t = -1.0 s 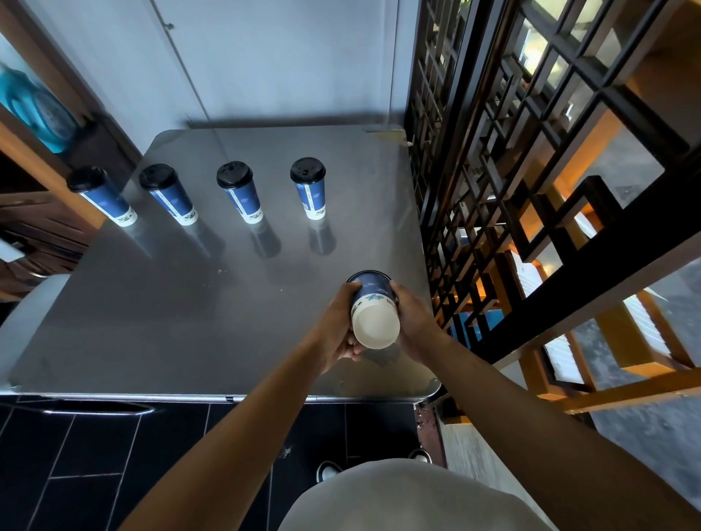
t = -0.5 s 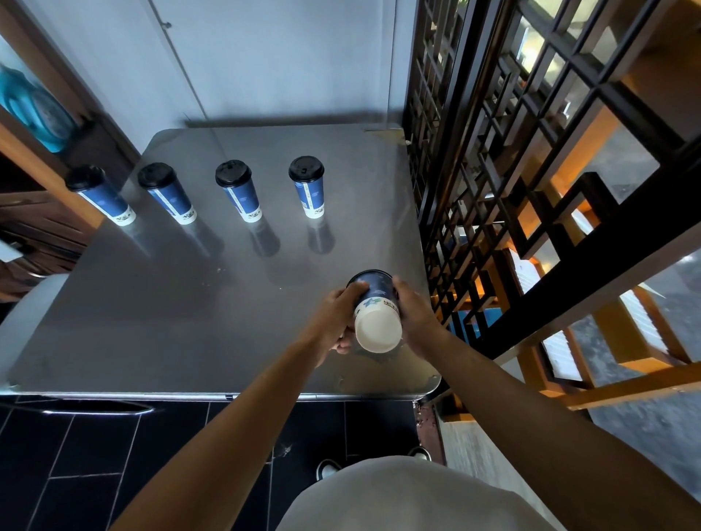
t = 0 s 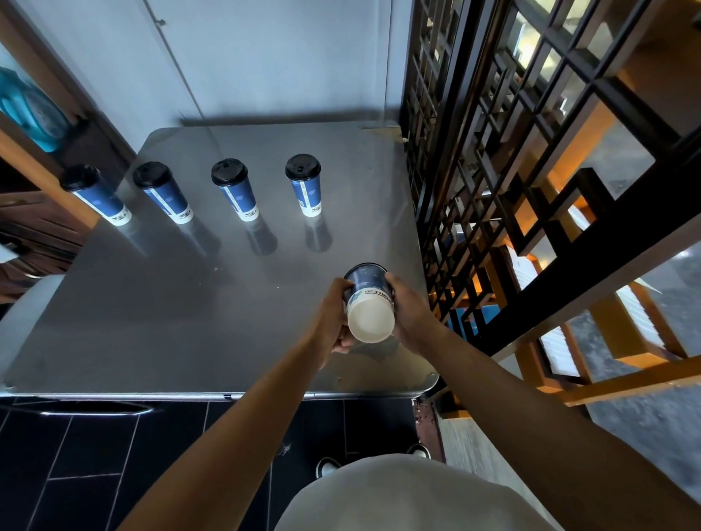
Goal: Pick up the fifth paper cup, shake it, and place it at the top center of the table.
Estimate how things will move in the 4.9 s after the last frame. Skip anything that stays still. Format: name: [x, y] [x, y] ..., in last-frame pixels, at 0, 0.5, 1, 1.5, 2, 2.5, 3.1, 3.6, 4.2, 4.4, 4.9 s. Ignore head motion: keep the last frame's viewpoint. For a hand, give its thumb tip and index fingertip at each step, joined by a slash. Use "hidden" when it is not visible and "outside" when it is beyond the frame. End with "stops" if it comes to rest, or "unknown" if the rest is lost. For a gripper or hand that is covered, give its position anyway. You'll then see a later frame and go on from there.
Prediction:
blue paper cup with black lid: [369, 300] [362, 298] [365, 301] [361, 296] [367, 298] [369, 295] [370, 300] [363, 294] [358, 292] [357, 291] [354, 273]
left hand: [350, 285]/[368, 320] [346, 282]/[373, 310] [349, 276]/[368, 304] [343, 283]/[363, 302] [344, 275]/[361, 313] [349, 283]/[367, 301] [339, 276]/[361, 303] [342, 276]/[358, 314] [339, 281]/[346, 292] [338, 285]/[347, 293] [347, 304]/[340, 273]
right hand: [386, 276]/[371, 286] [384, 275]/[370, 284] [384, 277]/[375, 285] [381, 278]/[372, 287] [385, 276]/[372, 286] [385, 277]/[370, 287] [382, 275]/[368, 287] [387, 280]/[375, 276] [374, 277]/[366, 286] [372, 281]/[365, 286] [356, 311]/[367, 278]

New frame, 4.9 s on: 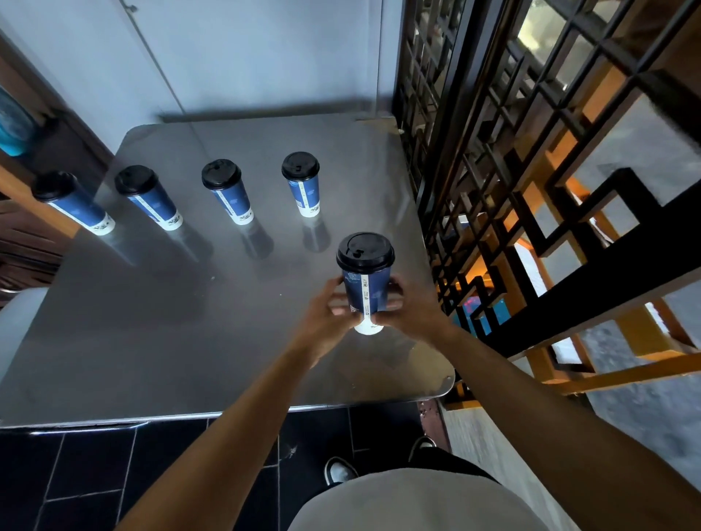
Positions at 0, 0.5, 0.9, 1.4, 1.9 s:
blue paper cup with black lid: [367, 280] [383, 223] [387, 178] stops
left hand: [362, 314]/[352, 281] [368, 249]/[364, 229] [379, 203]/[377, 182] [379, 203]/[373, 187] [384, 205]/[371, 188]
right hand: [371, 321]/[379, 284] [375, 246]/[385, 235] [379, 194]/[391, 183] [379, 193]/[391, 179] [383, 198]/[387, 184]

